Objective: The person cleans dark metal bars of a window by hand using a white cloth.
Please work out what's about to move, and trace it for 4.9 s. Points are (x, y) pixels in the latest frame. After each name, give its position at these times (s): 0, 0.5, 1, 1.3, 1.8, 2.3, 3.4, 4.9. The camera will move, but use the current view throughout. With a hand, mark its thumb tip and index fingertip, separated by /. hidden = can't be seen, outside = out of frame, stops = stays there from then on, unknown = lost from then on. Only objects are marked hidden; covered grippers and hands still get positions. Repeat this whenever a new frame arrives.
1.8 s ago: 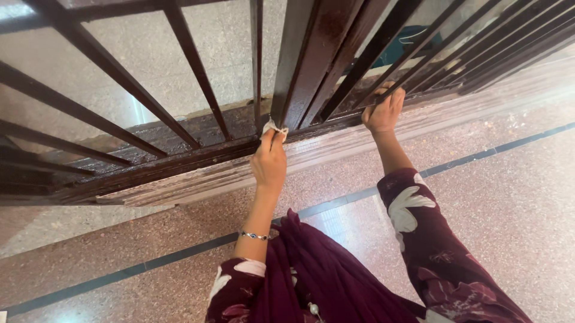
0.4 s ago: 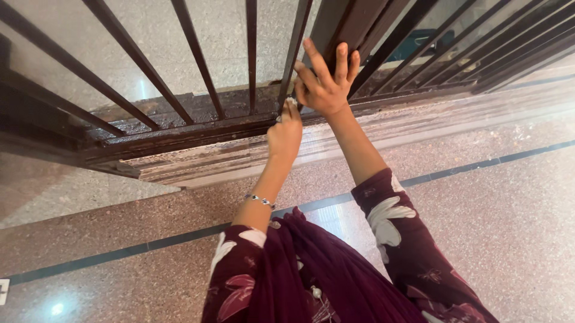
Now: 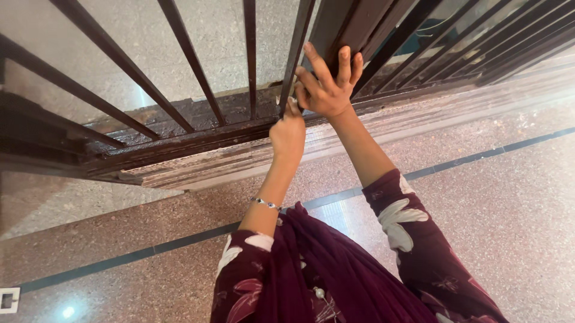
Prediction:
small white cloth: (292, 102) (245, 128) (267, 124) (237, 115) (239, 117) (235, 130) (117, 157) (159, 141)
left hand: (293, 113)/(287, 99) (241, 139)/(239, 128) (268, 141)/(274, 121) (242, 131)/(240, 116) (244, 137)/(240, 118) (240, 143)/(237, 127) (124, 162)/(121, 154) (174, 144)/(172, 141)

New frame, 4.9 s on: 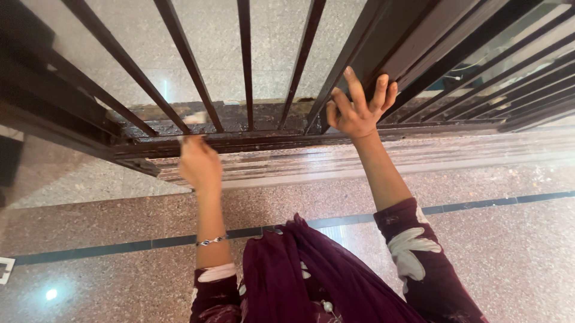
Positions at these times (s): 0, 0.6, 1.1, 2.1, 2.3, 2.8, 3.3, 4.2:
small white cloth: (188, 137) (244, 139) (293, 140) (295, 140) (287, 78) (316, 53) (304, 102) (308, 87)
left hand: (201, 142)/(200, 140) (248, 148)/(249, 140) (293, 158)/(299, 140) (293, 155)/(297, 140) (296, 106)/(296, 87) (322, 67)/(305, 53) (305, 102)/(294, 89) (310, 93)/(300, 83)

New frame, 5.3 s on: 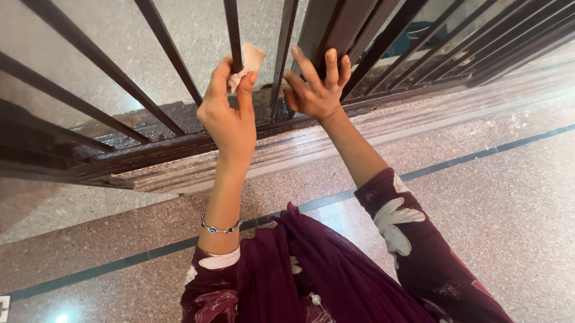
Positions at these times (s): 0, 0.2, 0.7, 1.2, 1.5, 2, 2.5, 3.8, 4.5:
small white cloth: (248, 66) (249, 87) (241, 111) (198, 71) (204, 82) (196, 70) (216, 109) (149, 86) (121, 55)
left hand: (250, 72)/(234, 58) (249, 90)/(237, 80) (239, 118)/(228, 107) (200, 84)/(178, 71) (200, 92)/(186, 77) (198, 77)/(180, 63) (211, 114)/(198, 104) (149, 96)/(129, 83) (112, 64)/(91, 49)

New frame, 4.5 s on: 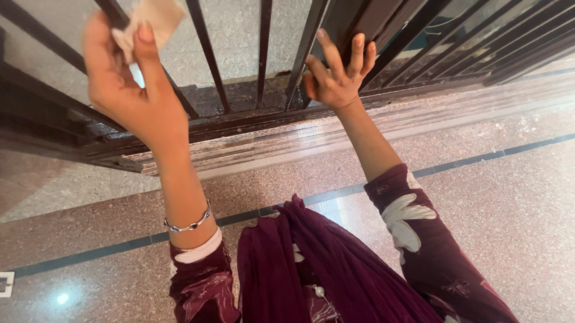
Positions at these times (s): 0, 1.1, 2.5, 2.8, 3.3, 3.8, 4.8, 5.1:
small white cloth: (151, 23) (200, 102) (60, 97) (64, 71) (118, 102) (53, 73) (150, 116) (71, 134)
left hand: (141, 32)/(121, 15) (190, 101)/(177, 93) (66, 111)/(22, 108) (67, 77)/(31, 53) (125, 97)/(110, 86) (65, 49)/(53, 50) (153, 119)/(139, 105) (88, 123)/(49, 120)

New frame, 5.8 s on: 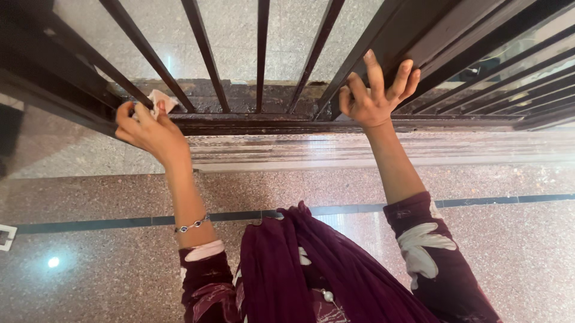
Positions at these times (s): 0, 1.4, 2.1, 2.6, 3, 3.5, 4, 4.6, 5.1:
small white cloth: (158, 103) (184, 118) (232, 105) (265, 103) (289, 108) (179, 132) (181, 122) (218, 120) (149, 119)
left hand: (161, 109)/(152, 107) (185, 124)/(183, 113) (241, 112)/(244, 98) (279, 106)/(283, 96) (307, 112)/(312, 99) (204, 141)/(189, 113) (211, 112)/(206, 124) (252, 121)/(236, 124) (182, 111)/(167, 110)

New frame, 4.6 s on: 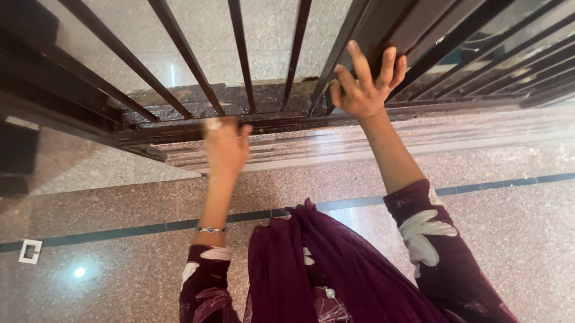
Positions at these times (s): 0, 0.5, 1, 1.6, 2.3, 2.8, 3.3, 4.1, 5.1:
small white cloth: (214, 125) (147, 129) (145, 130) (135, 130) (275, 118) (317, 120) (321, 124) (344, 141) (358, 99)
left hand: (247, 123)/(232, 127) (179, 119)/(164, 119) (178, 123)/(161, 127) (163, 121)/(158, 123) (292, 122)/(293, 116) (329, 133)/(336, 114) (337, 127)/(332, 103) (338, 147)/(342, 130) (310, 116)/(293, 97)
right hand: (341, 73)/(342, 66) (343, 76)/(343, 69) (343, 74)/(346, 68) (340, 74)/(343, 70) (338, 76)/(341, 69) (345, 76)/(347, 68) (349, 84)/(352, 75) (348, 163)/(351, 151) (357, 121)/(352, 106)

